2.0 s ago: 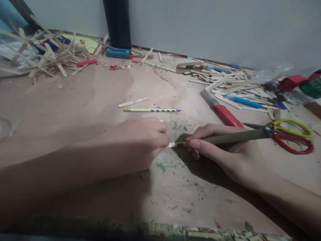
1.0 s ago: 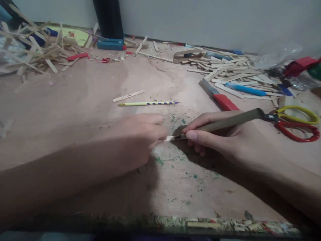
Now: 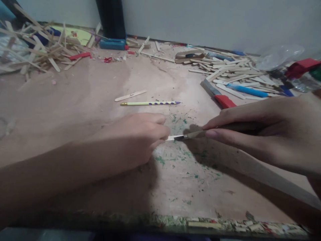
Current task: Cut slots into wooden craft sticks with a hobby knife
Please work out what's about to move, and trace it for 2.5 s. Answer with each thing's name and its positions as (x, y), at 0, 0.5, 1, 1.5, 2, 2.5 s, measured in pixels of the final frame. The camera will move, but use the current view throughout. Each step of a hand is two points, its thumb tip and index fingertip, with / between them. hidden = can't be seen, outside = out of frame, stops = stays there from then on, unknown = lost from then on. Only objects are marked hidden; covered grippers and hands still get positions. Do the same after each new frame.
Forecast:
right hand: (209, 130)/(205, 140) (207, 131)/(208, 144) (205, 129)/(204, 138) (200, 138)/(205, 137) (203, 129)/(203, 139) (209, 133)/(212, 152)

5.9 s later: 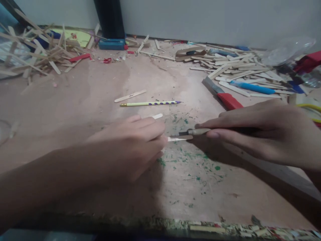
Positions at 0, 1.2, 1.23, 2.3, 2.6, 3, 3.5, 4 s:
olive-green hobby knife: (224, 131) (220, 133) (220, 134) (219, 131) (223, 126) (222, 131) (220, 134) (222, 138)
right hand: (204, 132)/(201, 144) (200, 140)/(191, 143) (200, 141)/(192, 144) (198, 133)/(192, 142) (199, 130)/(196, 140) (201, 131)/(199, 144) (199, 138)/(194, 146) (200, 143)/(191, 147)

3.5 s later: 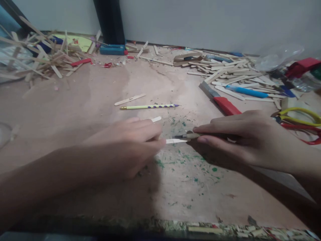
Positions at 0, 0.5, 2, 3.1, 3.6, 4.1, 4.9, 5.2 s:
olive-green hobby knife: (217, 137) (218, 141) (217, 138) (209, 138) (212, 138) (214, 138) (217, 138) (219, 139)
wooden craft stick: (173, 141) (172, 140) (173, 141) (168, 143) (168, 143) (168, 143) (173, 150) (171, 150)
right hand: (196, 140)/(192, 148) (198, 145)/(189, 149) (197, 147)/(189, 145) (195, 148)/(188, 145) (195, 144)/(188, 142) (204, 144)/(194, 137) unknown

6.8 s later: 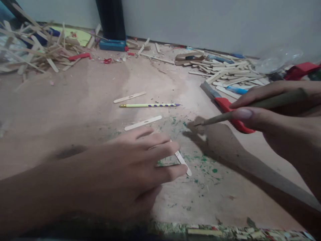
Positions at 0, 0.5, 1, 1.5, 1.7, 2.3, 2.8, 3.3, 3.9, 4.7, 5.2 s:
olive-green hobby knife: (248, 110) (246, 129) (238, 134) (234, 132) (230, 137) (231, 138) (234, 138) (229, 132) (231, 132) (213, 129) (220, 133)
left hand: (158, 182)/(183, 171) (163, 182)/(180, 166) (166, 197)/(179, 172) (164, 199)/(174, 178) (166, 193)/(180, 172) (167, 197)/(183, 169) (170, 199)/(187, 165) (172, 195)/(184, 164) (169, 201)/(186, 167) (170, 206)/(183, 165) (169, 207)/(183, 166)
right hand: (219, 108)/(226, 110) (205, 136)/(204, 137) (198, 146)/(196, 144) (191, 143)/(193, 143) (188, 148)/(192, 149) (182, 145)/(192, 149) (180, 158)/(191, 154) (176, 153)/(189, 149) (198, 129)/(217, 149) (203, 127)/(208, 129) (200, 133)/(205, 137)

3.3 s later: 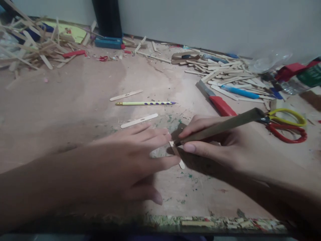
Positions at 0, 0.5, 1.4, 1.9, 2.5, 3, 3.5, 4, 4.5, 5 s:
olive-green hobby knife: (220, 127) (221, 127) (205, 126) (213, 130) (215, 133) (211, 132) (211, 132) (211, 132) (210, 133) (209, 134)
left hand: (166, 189)/(179, 160) (164, 196)/(181, 163) (164, 200)/(178, 161) (164, 202)/(178, 162) (163, 203)/(177, 162) (164, 201)/(176, 163) (164, 196)/(177, 163) (164, 189)/(177, 161) (158, 158)/(172, 153) (145, 138)/(147, 152)
right hand: (170, 149)/(183, 145) (190, 125)/(209, 144) (196, 124)/(202, 126) (194, 130)/(200, 134) (202, 135)/(200, 141) (201, 133)/(193, 132) (200, 132)/(194, 133) (200, 134)/(191, 134) unknown

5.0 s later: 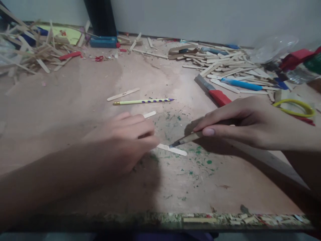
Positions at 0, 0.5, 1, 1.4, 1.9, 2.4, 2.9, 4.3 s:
left hand: (144, 136)/(147, 151) (141, 137)/(138, 155) (143, 137)/(144, 153) (142, 135)/(144, 151) (144, 135)/(144, 151) (142, 138)/(144, 152) stops
right hand: (194, 134)/(187, 136) (194, 136)/(188, 138) (194, 138)/(190, 142) (189, 137)/(182, 136) stops

